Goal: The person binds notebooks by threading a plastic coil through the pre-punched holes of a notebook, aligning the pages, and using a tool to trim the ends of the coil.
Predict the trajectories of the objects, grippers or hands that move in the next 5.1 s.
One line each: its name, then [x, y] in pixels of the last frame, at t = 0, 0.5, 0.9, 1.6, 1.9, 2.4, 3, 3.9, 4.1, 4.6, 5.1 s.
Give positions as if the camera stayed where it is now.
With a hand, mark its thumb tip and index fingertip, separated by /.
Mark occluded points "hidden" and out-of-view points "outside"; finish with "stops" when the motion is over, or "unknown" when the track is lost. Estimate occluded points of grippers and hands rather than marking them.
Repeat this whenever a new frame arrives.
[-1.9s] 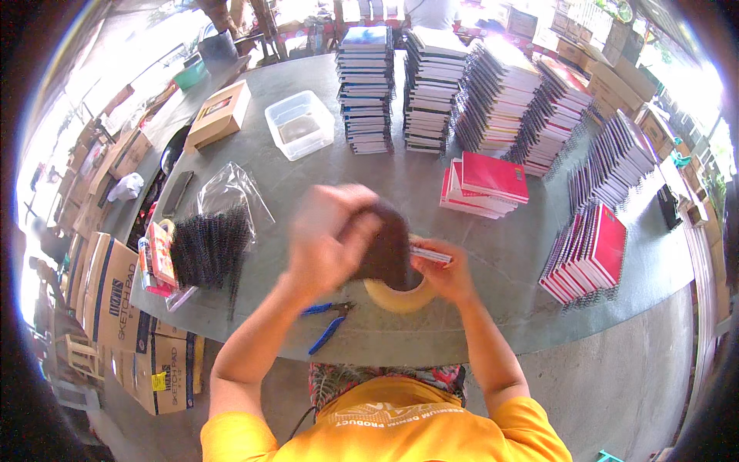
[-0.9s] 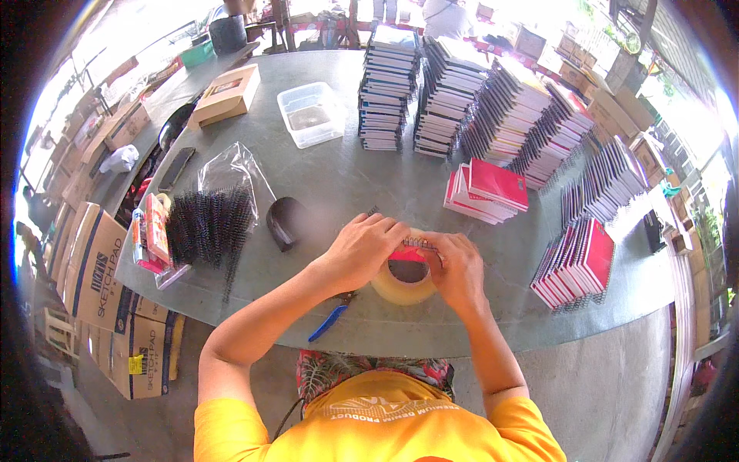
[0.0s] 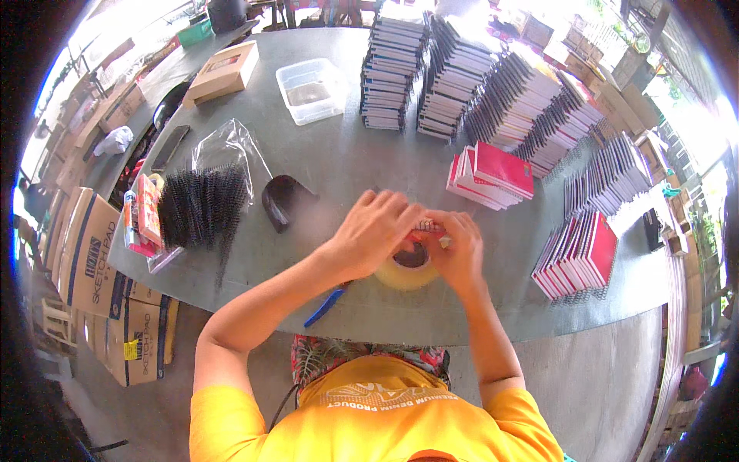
red notebook: [418, 232] [419, 233] [418, 236] [413, 237] [412, 237] [416, 240] [423, 242] [431, 245] [435, 250] stops
black spiral binding coil: [423, 224] [421, 225] [422, 225] [414, 220] [416, 217] [416, 224] [424, 231] [432, 231] [435, 231] [442, 238] [440, 243]
left hand: [399, 233]/[412, 217] [408, 231]/[416, 214] [408, 234]/[416, 218] [401, 230]/[407, 217] [393, 227]/[402, 211] [400, 237]/[408, 218] [406, 233]/[409, 221] [406, 236]/[414, 221] [417, 239]/[422, 226] [422, 244]/[431, 228] [421, 254]/[434, 232]
right hand: [424, 234]/[427, 217] [429, 231]/[431, 218] [429, 235]/[427, 221] [428, 234]/[424, 217] [426, 230]/[430, 218] [429, 236]/[431, 222] [428, 243]/[430, 231] [435, 247]/[434, 229] [439, 251]/[437, 235] [451, 253]/[451, 242] [444, 257]/[445, 247]

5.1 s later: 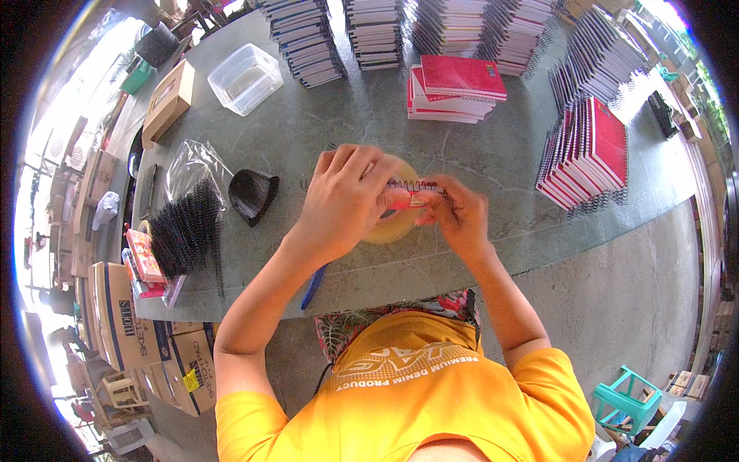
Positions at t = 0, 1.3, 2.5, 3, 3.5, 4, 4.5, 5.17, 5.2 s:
red notebook: [400, 198] [385, 192] [610, 134] stops
red notebook: [463, 76] [463, 76] [463, 76] [463, 76] [440, 94] [369, 193] [353, 193] [359, 188] [359, 187]
black spiral binding coil: [402, 184] [385, 179] [593, 126] stops
black spiral binding coil: [319, 165] [319, 165] [319, 165] [319, 165] [213, 187] [282, 202] [295, 207] hidden hidden
left hand: [387, 202]/[390, 174] [425, 198]/[433, 180] [350, 179]/[349, 169] [293, 216]/[283, 210] [239, 177]/[243, 171] [307, 200]/[299, 167] [325, 207]/[321, 189] [337, 158]/[318, 147] [338, 157]/[321, 146]
right hand: [419, 196]/[418, 184] [426, 195]/[418, 189] [592, 164]/[597, 144] [504, 108]/[502, 90] [463, 108]/[447, 87] [387, 182]/[369, 170] [360, 191]/[350, 180] [355, 186]/[354, 180] [352, 186]/[351, 180]

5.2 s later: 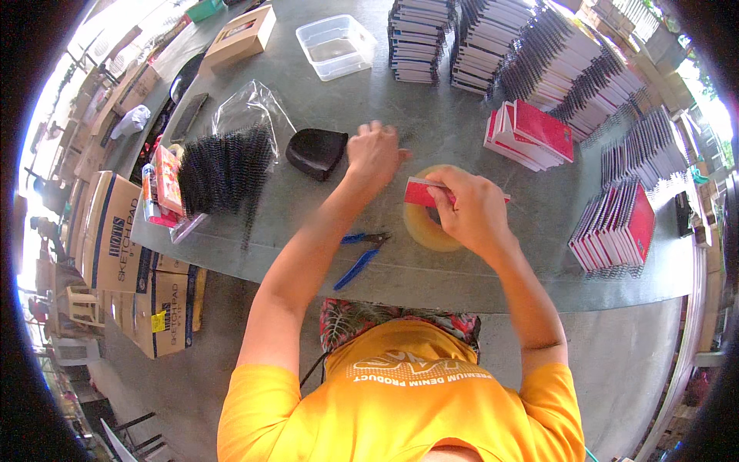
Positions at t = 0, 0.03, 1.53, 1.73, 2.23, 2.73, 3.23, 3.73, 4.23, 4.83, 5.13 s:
dark curved rubber pad: [315, 152] [315, 152] [315, 152] [315, 152] [315, 152] [241, 75] [383, 154] [381, 148] [404, 156] [438, 185] [457, 216]
red notebook: [436, 193] [437, 192] [433, 198] [432, 198] [438, 199] [454, 195] [445, 190] [441, 194] [448, 196] [447, 204] [461, 202]
black spiral binding coil: hidden hidden [390, 181] [384, 185] [390, 187] [382, 171] [410, 164] [407, 171] [397, 166] [383, 158] [375, 155]
left hand: [402, 157]/[387, 140] [403, 156]/[390, 140] [391, 185]/[391, 174] [391, 189]/[386, 175] [393, 189]/[389, 161] [225, 74]/[201, 67] [385, 171]/[397, 147] [381, 158]/[395, 135] [400, 159]/[409, 129] [418, 167]/[430, 143] [429, 178]/[444, 155]
right hand: [434, 190]/[433, 184] [431, 189]/[430, 182] [430, 191]/[420, 180] [429, 194]/[419, 183] [417, 191]/[422, 176] [470, 193]/[473, 182] [456, 195]/[462, 183] [451, 194]/[457, 186] [449, 200]/[454, 187] [437, 209]/[435, 189] [439, 208]/[436, 184]

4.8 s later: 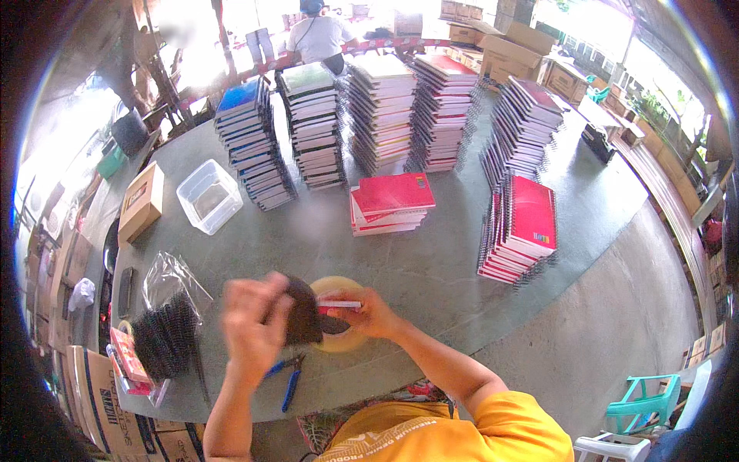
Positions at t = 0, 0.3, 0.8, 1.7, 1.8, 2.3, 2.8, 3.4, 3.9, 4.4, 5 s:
dark curved rubber pad: [296, 312] [324, 328] [331, 336] [245, 345] stops
red notebook: [335, 307] [343, 301] [338, 296] [342, 297] [327, 300] [309, 309] [363, 248] [530, 203] stops
black spiral binding coil: [262, 298] [254, 298] [310, 291] [340, 294] [304, 296] [298, 302] [398, 245] [551, 211] stops
left hand: [279, 302]/[275, 281] [292, 306]/[291, 285] [315, 315]/[317, 293] [337, 303]/[339, 281] [347, 305]/[350, 285] [344, 302]/[347, 290] [366, 361]/[372, 342] outside outside outside outside
right hand: [328, 316]/[317, 302] [326, 316]/[314, 298] [334, 315]/[323, 298] [336, 306]/[328, 301] [340, 308]/[331, 302] [341, 303]/[333, 299] [379, 263]/[381, 236] [541, 206]/[548, 188] [537, 208]/[542, 185] [454, 233]/[451, 217] [385, 209]/[384, 192]

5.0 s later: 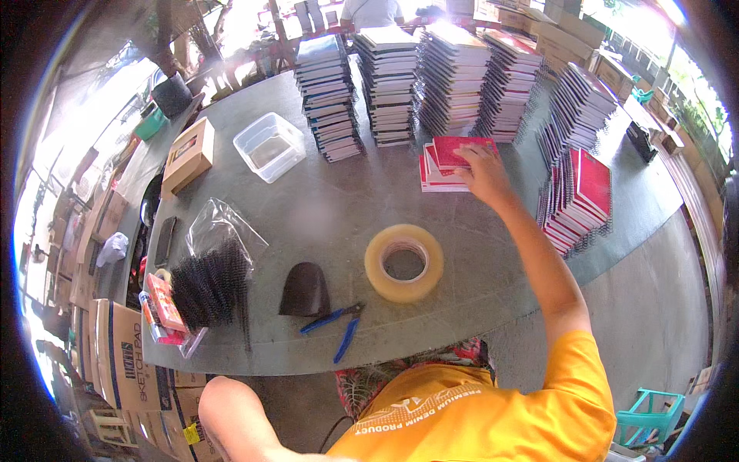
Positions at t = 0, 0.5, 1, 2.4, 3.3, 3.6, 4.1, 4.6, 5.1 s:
dark curved rubber pad: [305, 290] [296, 292] [310, 241] [310, 241] [310, 241] [333, 243] [269, 190] [343, 246] [372, 234]
red notebook: [464, 151] [459, 149] [416, 236] [394, 247] [394, 251] [400, 247] [401, 241] [401, 241] [410, 237]
black spiral binding coil: hidden hidden hidden [344, 254] [351, 254] [347, 250] [326, 246] [374, 236] [394, 232]
left hand: outside [290, 323]/[278, 318] [260, 317]/[250, 322] [350, 265]/[346, 252] [348, 263]/[340, 254] [339, 239]/[328, 222] [261, 216]/[241, 179] [334, 254]/[330, 228] [350, 238]/[353, 206]
right hand: [457, 169]/[457, 153] [468, 166]/[460, 154] [440, 232]/[427, 222] [383, 244]/[378, 237] [374, 251]/[368, 242] [373, 252]/[368, 236] [417, 240]/[412, 229] [408, 250]/[400, 233] [407, 247]/[400, 233]

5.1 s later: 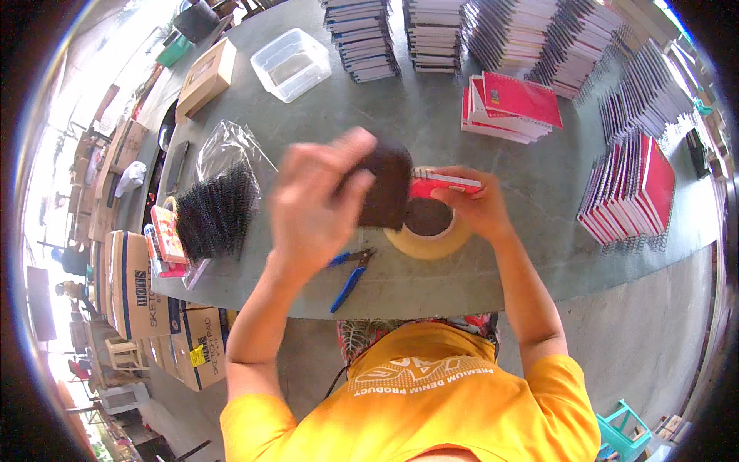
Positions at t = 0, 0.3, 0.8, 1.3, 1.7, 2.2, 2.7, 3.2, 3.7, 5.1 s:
dark curved rubber pad: [379, 185] [366, 156] [378, 226] [344, 223] [321, 221] stops
red notebook: [436, 185] [433, 187] [416, 181] [424, 189] [416, 183] [405, 197] [427, 175] [693, 197] [654, 179] [659, 175]
black spiral binding coil: [419, 173] [417, 182] [391, 165] [420, 178] [396, 171] [387, 188] [447, 176] [693, 175] [627, 151] [644, 159]
left hand: [358, 178]/[364, 141] [381, 180]/[394, 148] [365, 212]/[373, 178] [393, 176]/[402, 154] [447, 190]/[455, 171] [452, 195]/[454, 186] [433, 219]/[433, 198] outside [430, 377]/[445, 374] [369, 253]/[379, 239]
right hand: [432, 194]/[426, 175] [428, 199]/[420, 176] [432, 192]/[421, 174] [440, 192]/[427, 175] [433, 193]/[425, 187] [428, 200]/[423, 187] [431, 182]/[429, 156] [693, 178]/[687, 168] [660, 161]/[666, 140] [533, 123]/[530, 109]

